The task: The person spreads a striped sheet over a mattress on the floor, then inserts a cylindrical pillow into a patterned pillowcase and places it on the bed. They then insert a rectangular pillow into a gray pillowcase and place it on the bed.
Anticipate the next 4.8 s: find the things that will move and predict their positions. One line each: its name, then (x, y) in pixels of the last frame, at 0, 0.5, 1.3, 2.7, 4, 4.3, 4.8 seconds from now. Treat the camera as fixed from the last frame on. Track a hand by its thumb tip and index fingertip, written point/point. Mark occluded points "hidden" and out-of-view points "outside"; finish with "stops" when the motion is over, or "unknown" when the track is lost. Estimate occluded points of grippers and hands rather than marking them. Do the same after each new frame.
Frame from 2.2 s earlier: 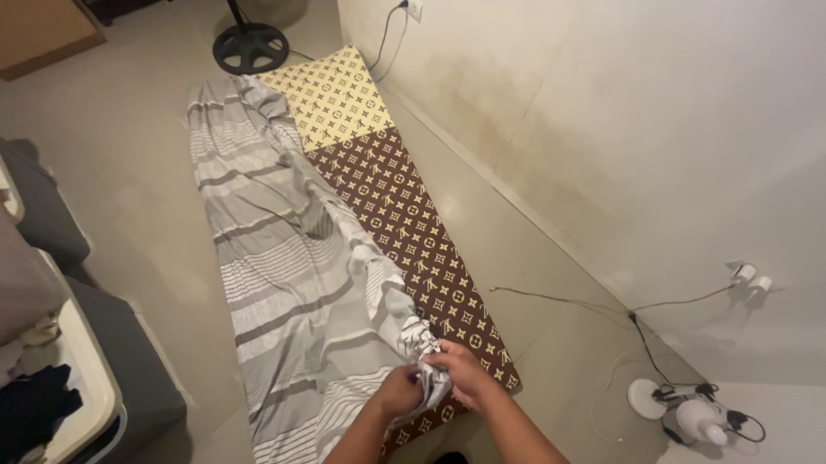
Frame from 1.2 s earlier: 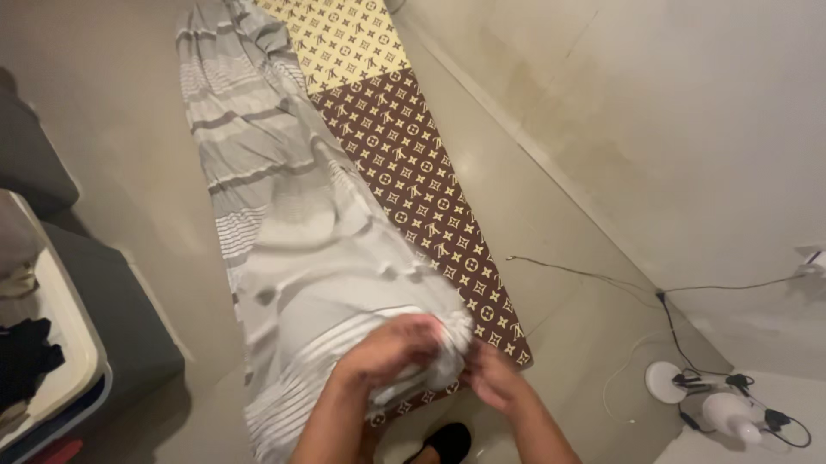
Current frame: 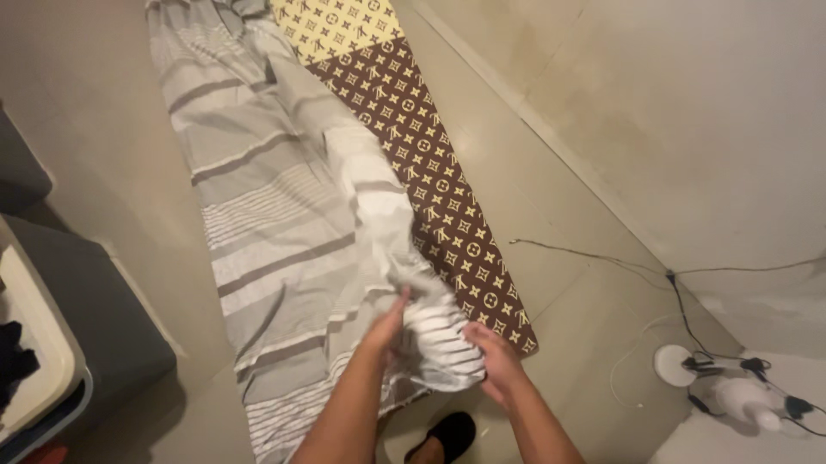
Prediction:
gray striped fitted sheet: (284, 193) (285, 186) (287, 192) (296, 205) (332, 215) (344, 189) (340, 168)
left hand: (416, 303)/(421, 314) (423, 322)/(432, 315) (429, 307)/(431, 309) (423, 328)/(427, 334) (454, 337)/(464, 329) (486, 342)/(491, 330) (494, 309)/(499, 308)
right hand: (467, 329)/(456, 327) (470, 322)/(457, 318) (476, 327)/(468, 324) (488, 330)/(476, 331) (519, 293)/(501, 294) (544, 296)/(526, 299) (529, 261)/(519, 261)

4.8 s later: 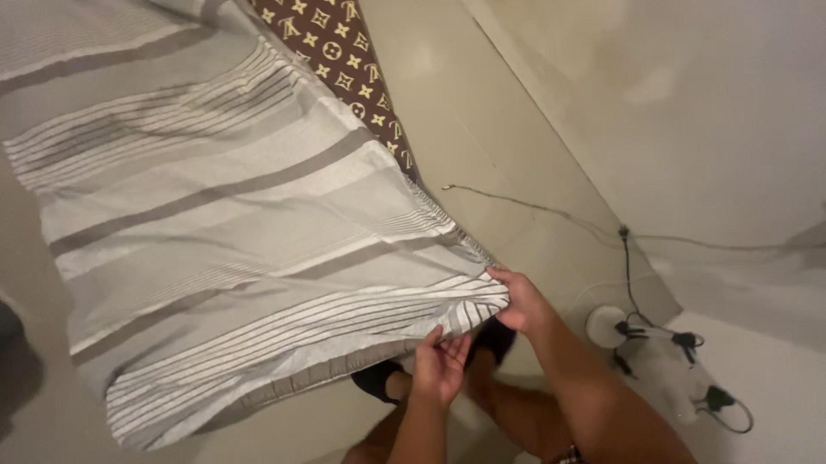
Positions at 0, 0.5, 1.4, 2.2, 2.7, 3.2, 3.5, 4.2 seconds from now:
gray striped fitted sheet: (194, 129) (237, 121) (228, 103) (198, 141) (207, 149) (221, 151) (220, 141) (219, 141)
brown and yellow patterned mattress: (329, 52) (329, 52) (418, 47) (326, 71) (331, 81) (349, 87) (354, 83) (346, 86)
left hand: (438, 330)/(447, 325) (453, 326)/(460, 332) (412, 312)/(443, 300) (374, 337)/(400, 321) (375, 332)/(400, 319) (380, 330)/(405, 316) (378, 325)/(407, 312) (368, 356)/(387, 343)
right hand: (487, 268)/(474, 266) (493, 273)/(488, 273) (465, 276)/(446, 280) (463, 291)/(452, 305) (486, 303)/(486, 318) (420, 293)/(418, 293) (449, 301)/(426, 298) (418, 294)/(424, 285)

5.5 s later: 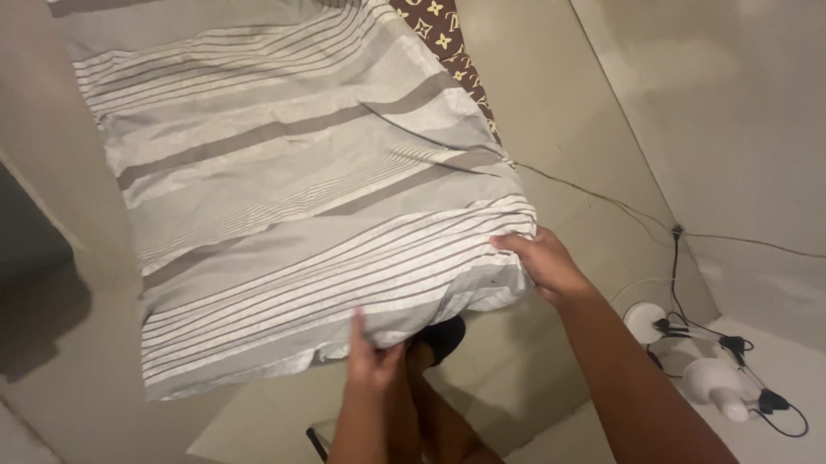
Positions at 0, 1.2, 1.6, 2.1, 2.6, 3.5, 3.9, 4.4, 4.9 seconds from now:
gray striped fitted sheet: (265, 90) (299, 83) (293, 39) stops
brown and yellow patterned mattress: (432, 26) outside outside stops
left hand: (359, 313)/(379, 311) (480, 312)/(479, 317) (430, 307)/(427, 304) (111, 207)/(136, 184) outside unknown
right hand: (496, 240)/(488, 232) (524, 249)/(523, 247) (573, 279)/(570, 288) (544, 186)/(524, 195) outside unknown

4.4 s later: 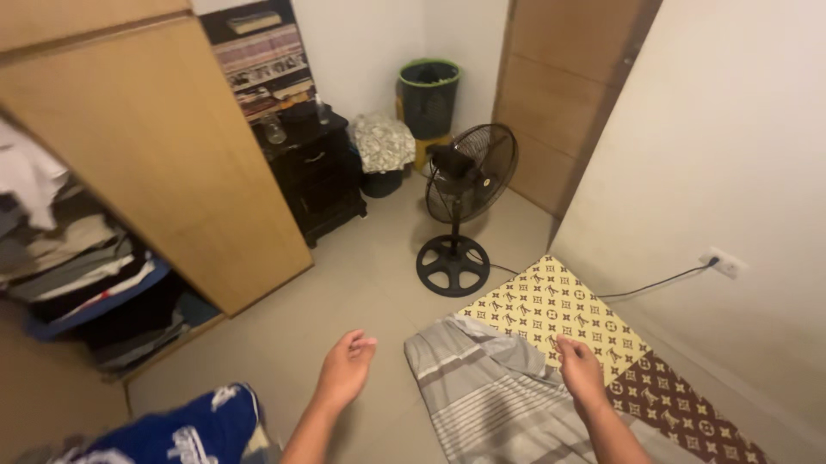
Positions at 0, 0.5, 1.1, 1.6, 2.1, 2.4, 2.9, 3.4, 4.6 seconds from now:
gray striped fitted sheet: (555, 432) (555, 432) (555, 432) (555, 432) (555, 432) (555, 432) (527, 423) (543, 422) (541, 386)
brown and yellow patterned mattress: (652, 393) (652, 393) (652, 393) (652, 393) (652, 393) (652, 393) (652, 393) (522, 295) (522, 263)
left hand: (371, 343)/(361, 333) (375, 240)/(372, 237) (433, 195)/(436, 197) (444, 232)/(446, 235) (454, 291)/(456, 292) (454, 321)/(456, 318) (454, 331)/(455, 317) (450, 333)/(445, 335) (479, 320)/(482, 321)
right hand: (564, 341)/(560, 346) (517, 272)/(518, 282) (528, 256)/(533, 267) (469, 267)/(477, 282) (461, 325)/(471, 339) (453, 349)/(462, 362) (432, 363)/(440, 382) (435, 364)/(434, 375) (456, 301)/(461, 307)

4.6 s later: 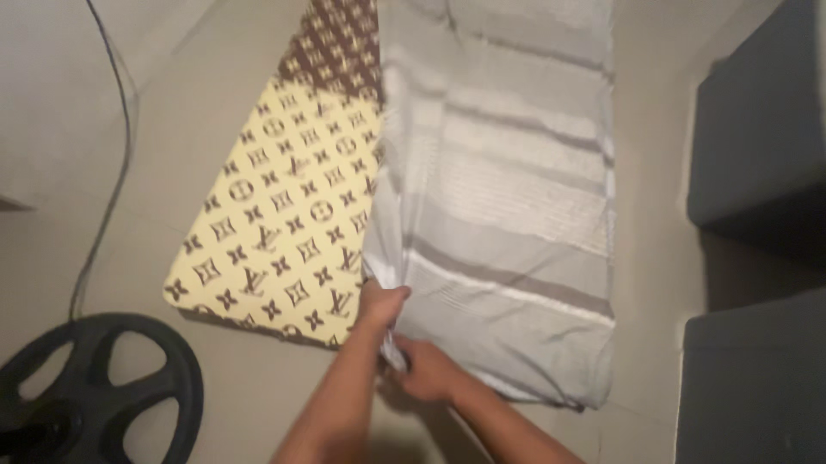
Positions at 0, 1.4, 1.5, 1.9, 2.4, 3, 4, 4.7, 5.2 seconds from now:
gray striped fitted sheet: (497, 122) (488, 80) (486, 78) (494, 83) (488, 83) (476, 114) (474, 133) (495, 113) (484, 112)
brown and yellow patterned mattress: (336, 103) (336, 103) (336, 103) (336, 103) (336, 103) (336, 103) (311, 184) (374, 398) (374, 398)
left hand: (405, 288)/(388, 288) (429, 258)/(431, 273) (426, 257)/(427, 276) (405, 249)/(403, 271) (414, 276)/(413, 286) (271, 231)/(287, 227) (271, 277)/(302, 282) (298, 239)/(330, 232) (277, 273)/(256, 260)
right hand: (393, 367)/(391, 346) (482, 289)/(472, 290) (512, 253)/(502, 253) (459, 290)/(453, 287) (419, 337)/(407, 324) (450, 340)/(459, 335) (525, 331)/(509, 329) (510, 282)/(525, 275) (337, 378)/(344, 370)

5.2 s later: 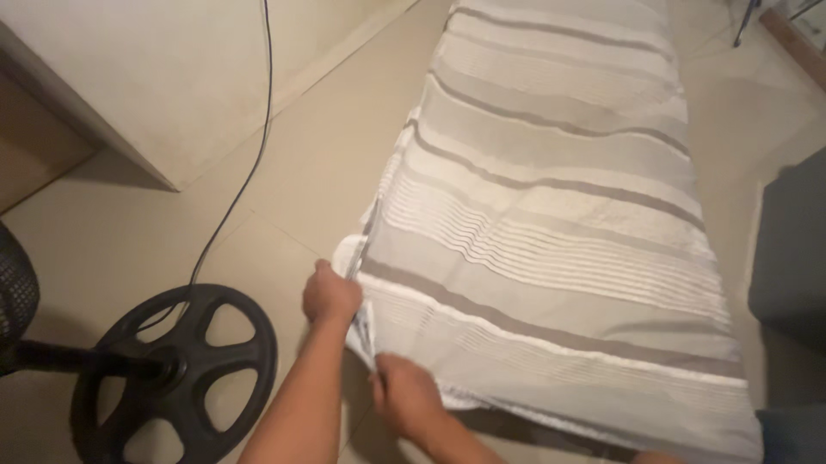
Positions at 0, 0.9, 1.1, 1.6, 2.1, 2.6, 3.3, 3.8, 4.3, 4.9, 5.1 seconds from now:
gray striped fitted sheet: (549, 180) (563, 174) (561, 170) (558, 161) (547, 164) (542, 162) (532, 177) (506, 184) (506, 209) (498, 210) (493, 204)
brown and yellow patterned mattress: (400, 361) (400, 361) (400, 361) (400, 361) (400, 361) (400, 361) (400, 361) (477, 179) (491, 206) (500, 208) (500, 208)
left hand: (344, 280)/(331, 266) (343, 257)/(371, 268) (355, 264)/(374, 272) (360, 278)/(376, 282) (359, 278)/(371, 290) (353, 298)/(366, 304) (341, 318)/(357, 330) (292, 301)/(313, 309) (301, 323)/(308, 326) (308, 322)/(318, 330) (321, 346)/(326, 350)
right hand: (373, 378)/(381, 374) (425, 286)/(452, 258) (410, 330)/(404, 309) (417, 308)/(415, 304) (416, 335)/(421, 335) (431, 322)/(434, 326) (439, 346)/(420, 340) (447, 386)/(437, 383) (447, 407)/(438, 401) (417, 392)/(411, 412) (389, 331)/(402, 317)

